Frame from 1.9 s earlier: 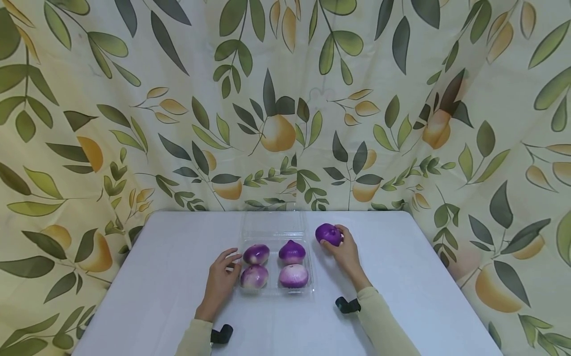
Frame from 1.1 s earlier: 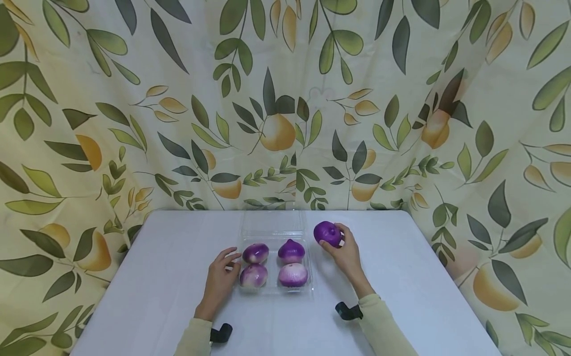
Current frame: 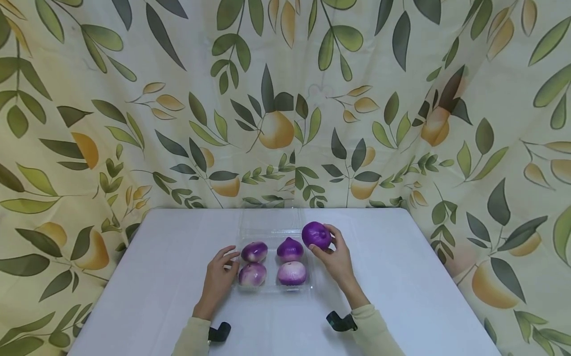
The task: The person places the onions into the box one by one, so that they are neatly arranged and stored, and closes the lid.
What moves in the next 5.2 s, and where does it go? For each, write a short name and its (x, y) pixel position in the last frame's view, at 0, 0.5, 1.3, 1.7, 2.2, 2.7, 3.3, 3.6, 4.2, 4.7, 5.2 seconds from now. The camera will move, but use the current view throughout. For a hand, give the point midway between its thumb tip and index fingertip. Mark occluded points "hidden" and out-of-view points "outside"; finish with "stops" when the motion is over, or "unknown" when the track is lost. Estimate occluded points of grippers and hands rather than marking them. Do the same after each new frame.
deep purple onion: (316, 235) (309, 240) (295, 251) (288, 253) (282, 257) (280, 257) (276, 260) (275, 259) (272, 262) stops
right hand: (327, 235) (320, 240) (304, 250) (297, 252) (292, 255) (288, 256) (283, 258) (281, 259) stops

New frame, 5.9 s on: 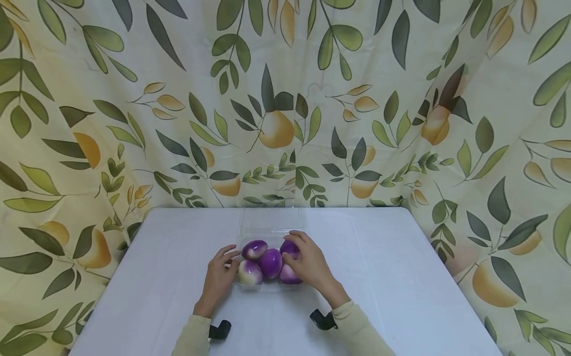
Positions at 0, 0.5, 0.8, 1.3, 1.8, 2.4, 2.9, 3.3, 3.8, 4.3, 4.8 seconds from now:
right hand: (294, 246) (308, 238) (316, 233) (325, 225) (327, 221) (330, 219) (331, 216) (327, 215) (325, 213) (321, 212) (317, 214)

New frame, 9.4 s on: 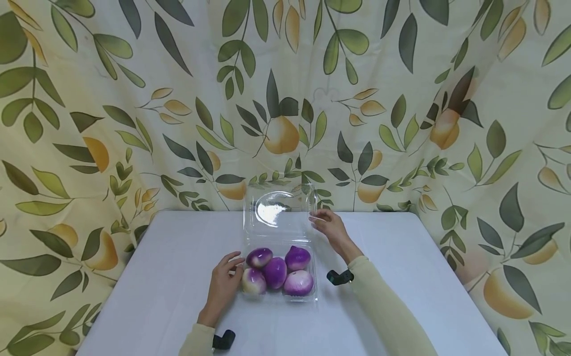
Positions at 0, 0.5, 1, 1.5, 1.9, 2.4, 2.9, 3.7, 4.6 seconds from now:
left hand: (253, 263) (253, 262) (253, 262) (245, 257) (236, 241) (244, 216) (249, 197) (256, 192) (254, 197)
right hand: (324, 217) (323, 218) (324, 220) (324, 220) (324, 220) (323, 221) (324, 222) (325, 221) (331, 205)

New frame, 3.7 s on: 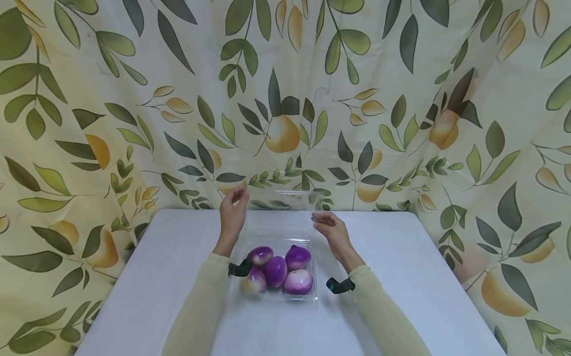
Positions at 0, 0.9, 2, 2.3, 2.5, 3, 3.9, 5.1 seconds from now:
clear plastic box with hinged lid: (279, 244) (279, 247) (279, 250) (280, 252) (280, 253) (279, 256) stops
left hand: (257, 191) (255, 195) (253, 206) (252, 209) (251, 212) (248, 222) (248, 235) (246, 251)
right hand: (325, 220) (331, 203) (332, 210) (333, 215) (333, 218) (332, 225) (333, 240) (332, 256)

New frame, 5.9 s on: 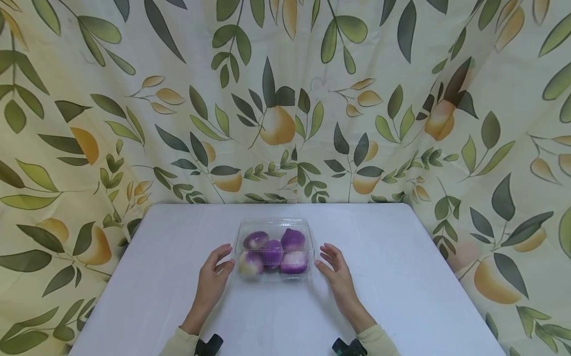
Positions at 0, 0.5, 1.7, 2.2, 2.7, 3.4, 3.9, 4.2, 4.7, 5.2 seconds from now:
left hand: (242, 252) (243, 258) stops
right hand: (330, 253) (327, 256) (321, 266) (320, 273) (322, 262) stops

